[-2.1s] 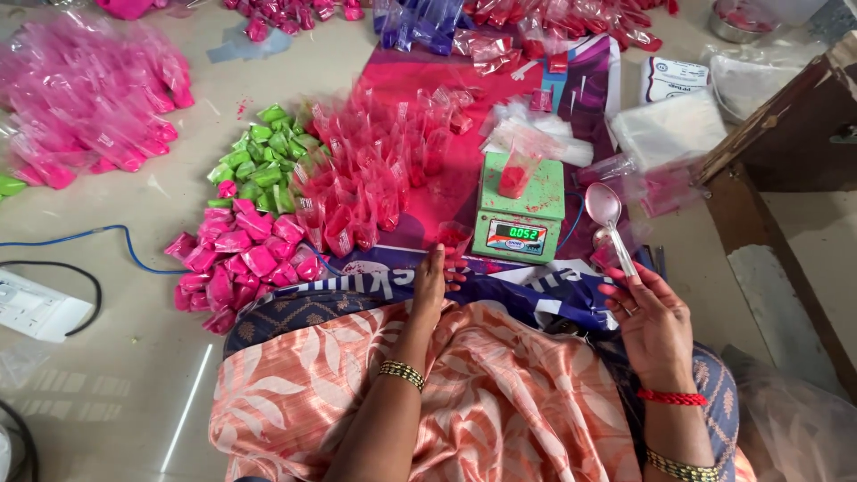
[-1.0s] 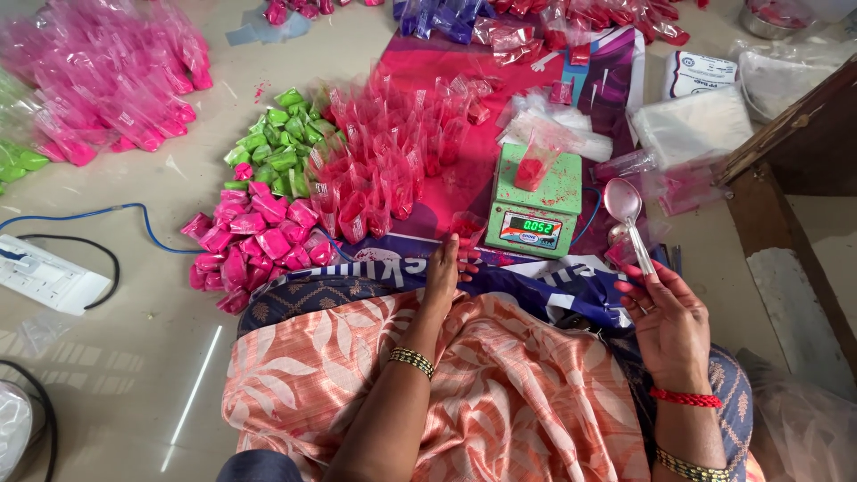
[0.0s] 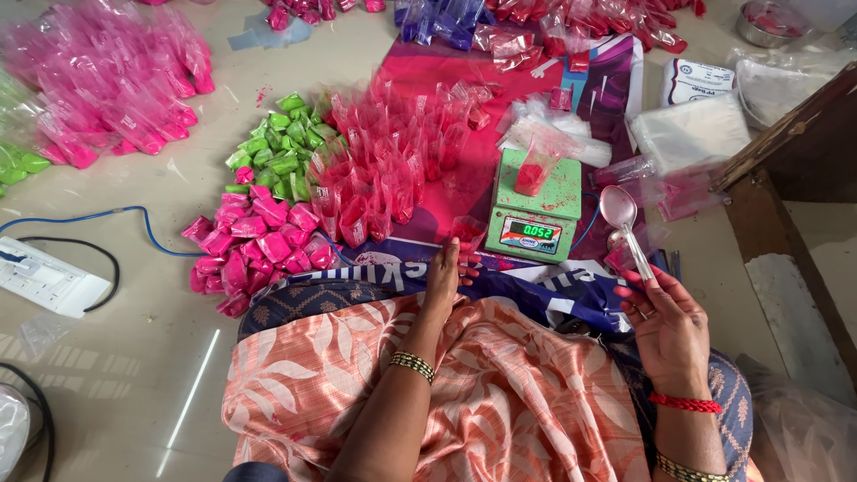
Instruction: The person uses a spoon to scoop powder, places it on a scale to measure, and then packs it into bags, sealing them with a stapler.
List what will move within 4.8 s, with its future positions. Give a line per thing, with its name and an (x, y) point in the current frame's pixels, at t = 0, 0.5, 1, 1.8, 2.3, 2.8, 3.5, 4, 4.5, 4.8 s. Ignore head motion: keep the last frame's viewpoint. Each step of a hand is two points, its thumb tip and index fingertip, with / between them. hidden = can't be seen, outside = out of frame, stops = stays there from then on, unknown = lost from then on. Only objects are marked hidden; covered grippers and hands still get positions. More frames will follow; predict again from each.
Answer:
metal spoon: (631, 237) (628, 238) (627, 238) (626, 238) (627, 238) (628, 239) (630, 239) (649, 229) (627, 121) (608, 140)
right hand: (655, 282)/(644, 267) (653, 282)/(643, 268) (653, 282)/(642, 268) (652, 281)/(643, 266) (654, 282)/(644, 266) (654, 282)/(644, 267) (656, 283)/(647, 267) (675, 274)/(665, 259) (666, 136)/(661, 125) (640, 155)/(642, 145)

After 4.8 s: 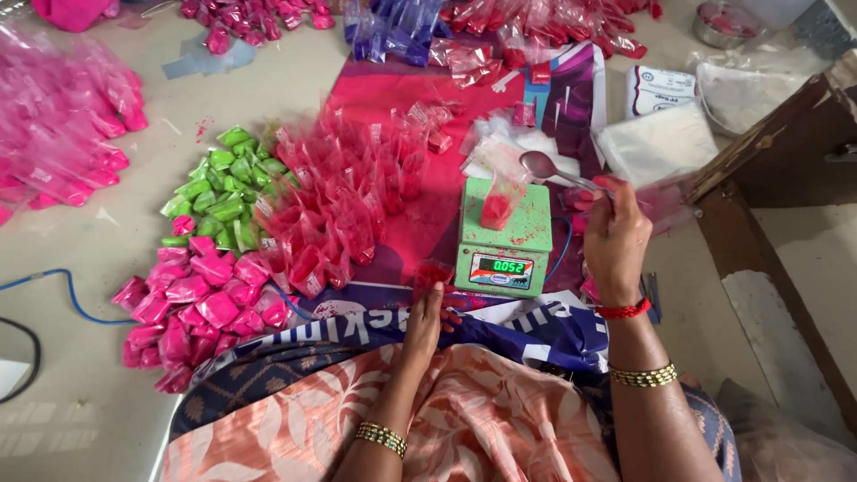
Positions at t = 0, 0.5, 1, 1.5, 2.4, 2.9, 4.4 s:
metal spoon: (568, 177) (541, 190) (536, 203) (537, 199) (529, 205) (529, 202) (537, 198)
left hand: (436, 285)/(450, 289) (442, 285)/(455, 291) (445, 285)/(457, 289) (443, 282)/(459, 295) (443, 286)/(453, 287) (443, 285)/(454, 290) (461, 273)/(461, 274)
right hand: (599, 192)/(601, 182) (563, 201)/(563, 191) (555, 212)/(552, 200) (557, 209)/(552, 194) (549, 212)/(544, 202) (557, 212)/(553, 197) (558, 201)/(565, 190)

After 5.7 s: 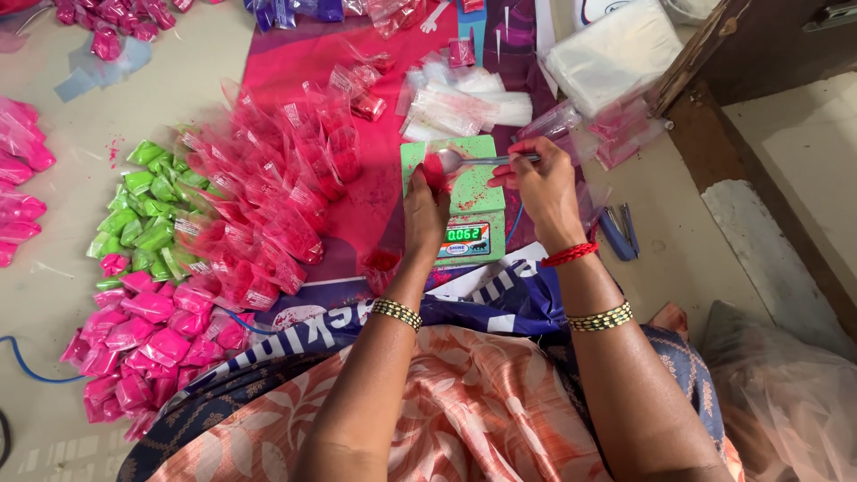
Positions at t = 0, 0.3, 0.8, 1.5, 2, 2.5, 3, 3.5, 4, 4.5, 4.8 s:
metal spoon: (482, 161) (485, 155) (431, 217) (407, 242) (420, 212) (477, 149) (475, 164) (471, 168) (470, 171) (492, 163) (494, 161)
left hand: (443, 191)/(423, 165) (415, 211)/(387, 185) (365, 249)/(356, 245) (370, 254)/(363, 241) (368, 253)/(362, 241) (369, 249)/(367, 245) (371, 246)/(366, 239) (435, 202)/(420, 178) (437, 200)/(423, 176) (419, 207)/(399, 183) (365, 258)/(350, 238)
right hand: (514, 155)/(509, 150) (531, 152)/(524, 149) (468, 205)/(462, 202) (433, 239)/(418, 232) (457, 207)/(450, 192) (507, 154)/(512, 136) (498, 167)/(497, 154) (494, 174)/(492, 157) (495, 169)/(494, 160) (534, 158)/(528, 152) (545, 162)/(539, 159)

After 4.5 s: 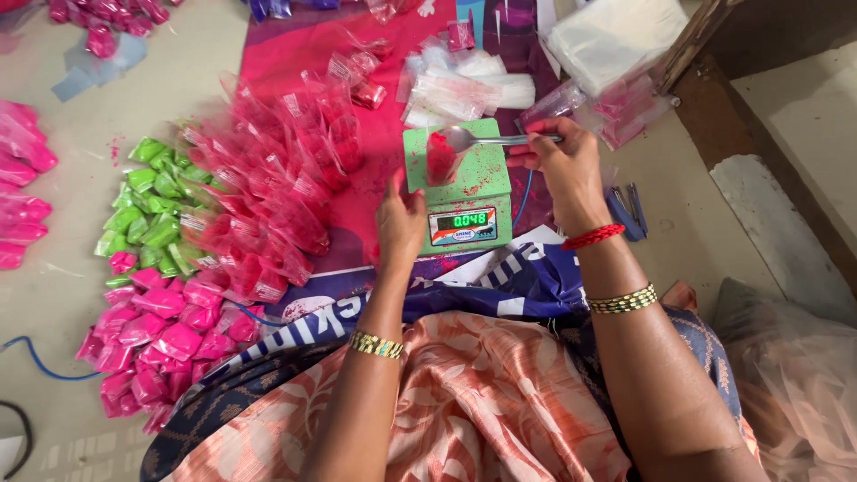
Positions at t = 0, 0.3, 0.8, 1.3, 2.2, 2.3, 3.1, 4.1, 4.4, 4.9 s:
metal spoon: (490, 141) (492, 138) (423, 221) (397, 249) (486, 137) (477, 140) (476, 156) (453, 155) (424, 204) (400, 231)
left hand: (420, 190)/(400, 167) (370, 243)/(354, 224) (367, 252)/(358, 243) (364, 257)/(358, 246) (383, 241)/(376, 224) (395, 232)/(386, 215) (432, 183)/(422, 161) (357, 258)/(345, 240) (359, 262)/(351, 242) (365, 261)/(355, 244)
right hand: (532, 134)/(526, 128) (543, 136)/(537, 134) (450, 209)/(445, 205) (423, 260)/(392, 245) (520, 137)/(516, 122) (509, 143)/(504, 130) (505, 150)/(498, 143) (507, 148)/(500, 146) (461, 191)/(453, 187) (427, 224)/(415, 214)

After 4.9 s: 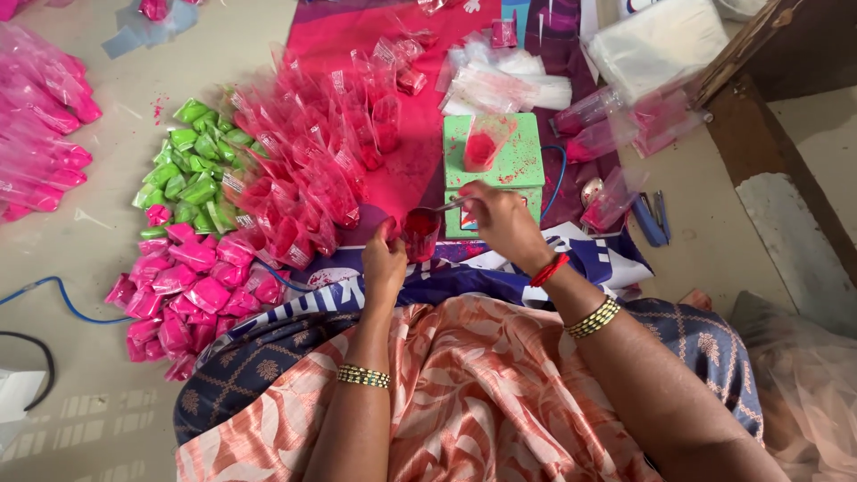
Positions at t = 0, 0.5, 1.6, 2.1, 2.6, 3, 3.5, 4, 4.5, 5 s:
metal spoon: (446, 208) (466, 181) (521, 139) (527, 144) (542, 131) (475, 185) (447, 210) (443, 211) (485, 181) (548, 112)
left hand: (399, 236)/(390, 219) (397, 238)/(390, 219) (468, 177)/(465, 154) (466, 175)/(462, 152) (422, 209)/(410, 186) (382, 239)/(371, 223) (392, 241)/(384, 227) (393, 242)/(385, 228) (392, 241)/(387, 226) (429, 196)/(424, 172)
right hand: (474, 204)/(463, 193) (500, 179)/(488, 168) (546, 139)/(545, 126) (560, 136)/(554, 131) (593, 130)/(586, 128) (521, 174)/(513, 172) (478, 200)/(469, 192) (472, 206)/(460, 197) (521, 169)/(518, 158) (611, 116)/(604, 109)

